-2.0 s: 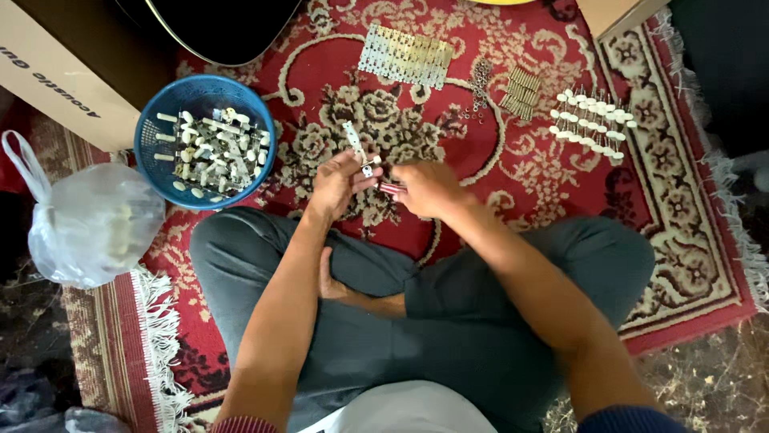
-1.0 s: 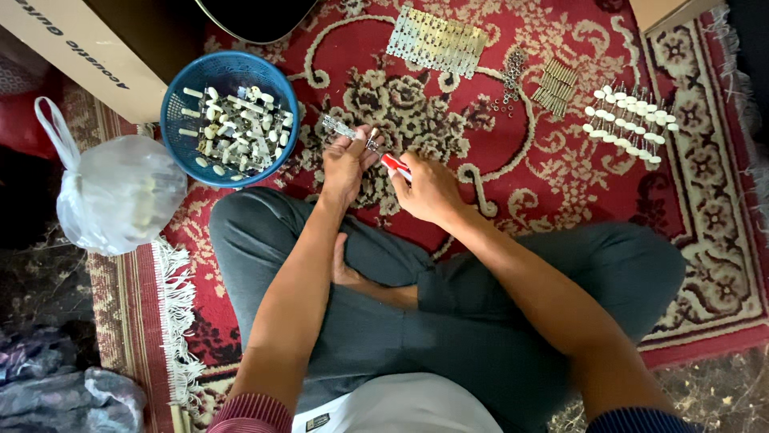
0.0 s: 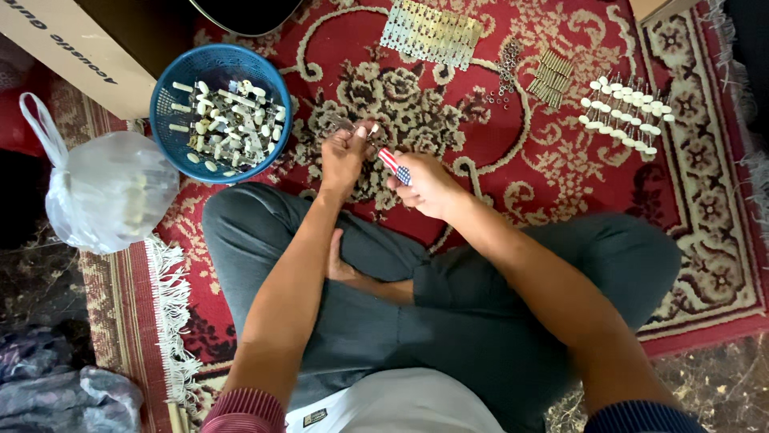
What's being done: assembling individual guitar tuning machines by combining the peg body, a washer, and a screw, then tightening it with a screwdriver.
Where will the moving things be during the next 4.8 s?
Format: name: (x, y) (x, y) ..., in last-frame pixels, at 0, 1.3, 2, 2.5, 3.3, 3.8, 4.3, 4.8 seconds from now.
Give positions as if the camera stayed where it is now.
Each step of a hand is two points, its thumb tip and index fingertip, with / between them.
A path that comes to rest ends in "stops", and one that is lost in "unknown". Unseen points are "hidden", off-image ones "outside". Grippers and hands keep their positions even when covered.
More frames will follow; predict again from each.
perforated metal tuner plate: (346, 129) (358, 136) (349, 133) (348, 132) (362, 136) (358, 134) stops
screwdriver with flag-pattern handle: (392, 164) (387, 165) (382, 151) stops
tuning peg with white knob: (374, 129) (376, 147) (375, 142) (374, 142) hidden hidden hidden (380, 140)
left hand: (360, 127)/(360, 141) (363, 148)/(368, 151) (362, 134)/(370, 141) (360, 139)/(368, 140) (376, 169)/(377, 155) (384, 159)/(379, 140) stops
right hand: (395, 153)/(390, 163) (392, 186)/(385, 170) (379, 155)/(393, 150) (385, 156)/(388, 144) (396, 159)/(393, 141) (389, 151)/(397, 142) (394, 154)/(388, 139) (390, 146)/(392, 140)

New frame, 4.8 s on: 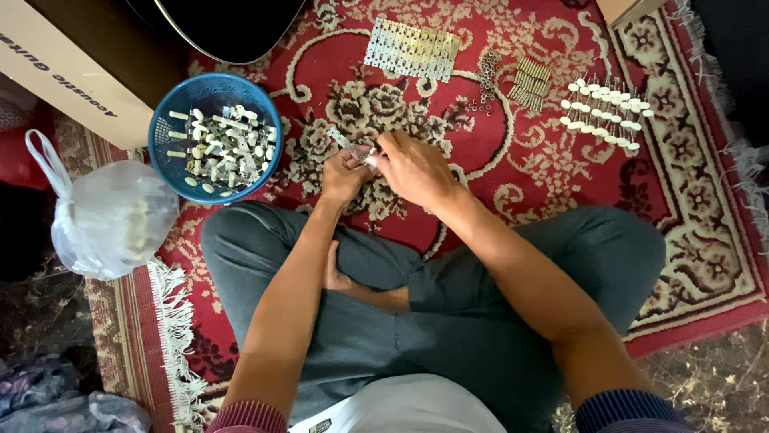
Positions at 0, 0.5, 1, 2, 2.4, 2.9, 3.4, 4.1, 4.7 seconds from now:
perforated metal tuner plate: (348, 144) (349, 144) (350, 144) (348, 145) (347, 145) (350, 144) (347, 147) (338, 145) (362, 153)
screwdriver with flag-pattern handle: (375, 160) (376, 161) (371, 156) (375, 162) (375, 160) (377, 158) (379, 159) (402, 162) (398, 201)
tuning peg with white knob: (371, 152) (372, 151) (372, 151) (372, 152) (372, 151) (375, 150) (369, 146) (358, 140) hidden
small metal gear washer: hidden hidden hidden hidden hidden hidden hidden (359, 154) (378, 166)
left hand: (376, 167)/(369, 148) (376, 168)/(370, 148) (375, 169)/(371, 153) (370, 167)/(364, 152) (370, 168)/(367, 149) (367, 168)/(368, 150) (363, 168)/(362, 155) (361, 158)/(357, 140) (379, 175)/(379, 154)
right hand: (379, 156)/(381, 150) (385, 156)/(382, 145) (374, 152)/(381, 143) (383, 162)/(386, 151) (383, 162)/(384, 150) (384, 158)/(380, 149) (387, 162)/(379, 150) (413, 165)/(414, 157) (381, 176)/(378, 168)

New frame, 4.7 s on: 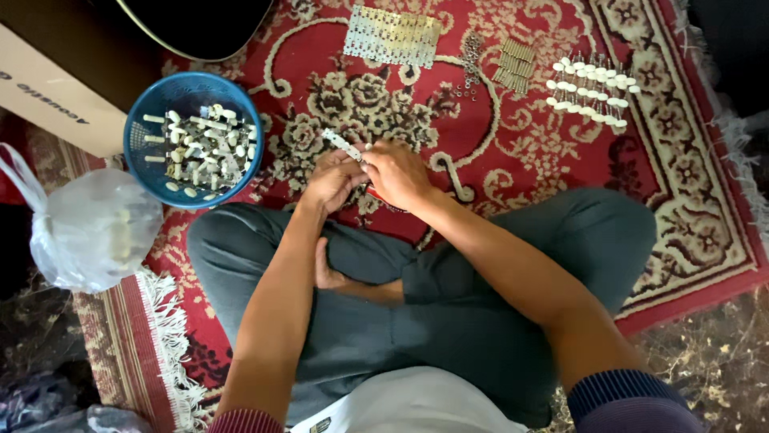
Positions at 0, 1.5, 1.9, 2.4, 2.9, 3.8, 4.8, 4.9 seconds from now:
small metal gear washer: (363, 159) (464, 100) (468, 97) hidden hidden hidden hidden hidden
brass tuner post: hidden hidden hidden hidden hidden (375, 150) (530, 88) (530, 89)
left hand: (365, 167)/(365, 146) (353, 149)/(362, 142) (354, 150)/(363, 143) (347, 141)/(366, 140) (347, 143)/(363, 142) (344, 143)/(355, 144) (340, 141)/(354, 141) (339, 139)/(354, 140)
right hand: (367, 170)/(363, 161) (464, 105)/(461, 101) (472, 99)/(471, 96) (408, 100)/(405, 99) (372, 143)/(364, 137) (384, 162)/(374, 154) (531, 96)/(527, 89) (529, 95)/(525, 86)

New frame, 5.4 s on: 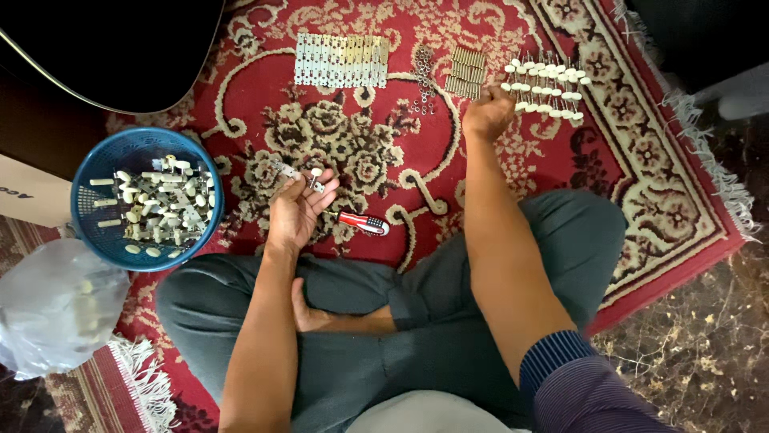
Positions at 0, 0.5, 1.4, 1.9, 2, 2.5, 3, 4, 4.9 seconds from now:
perforated metal tuner plate: (299, 177) (306, 177) (315, 179) (312, 187) (311, 184) (306, 184) (311, 179) (310, 183) (319, 178)
tuning peg with white knob: (316, 173) (327, 176) (335, 190) (460, 150) (482, 143) (581, 113) (580, 114) (576, 118) (576, 118)
left hand: (301, 176)/(315, 174) (313, 178)/(328, 175) (320, 183)/(330, 187) (320, 189)/(324, 185) (319, 189)/(320, 183) (313, 184)/(312, 179) (318, 180)/(317, 175) (314, 186)/(320, 174) (320, 180)/(322, 168)
right hand: (482, 96)/(481, 92) (351, 108)/(343, 100) (337, 205)/(331, 190) outside (624, 5)/(611, 9) (597, 107)/(601, 116) (600, 112)/(610, 113) (349, 180)/(327, 176) (338, 193)/(329, 195)

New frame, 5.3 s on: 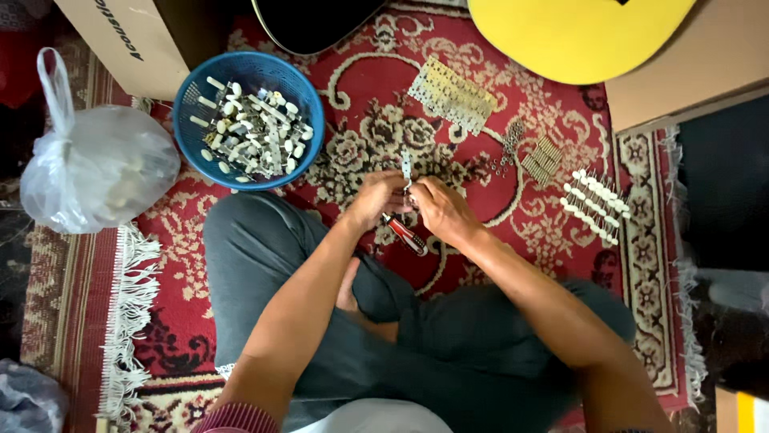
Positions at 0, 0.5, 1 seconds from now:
perforated metal tuner plate: (407, 176) (402, 112) (396, 69)
left hand: (407, 181)/(410, 176) (371, 152)/(397, 163) (371, 151)/(396, 161)
right hand: (416, 198)/(413, 192) (408, 135)/(405, 132) (406, 86)/(402, 89)

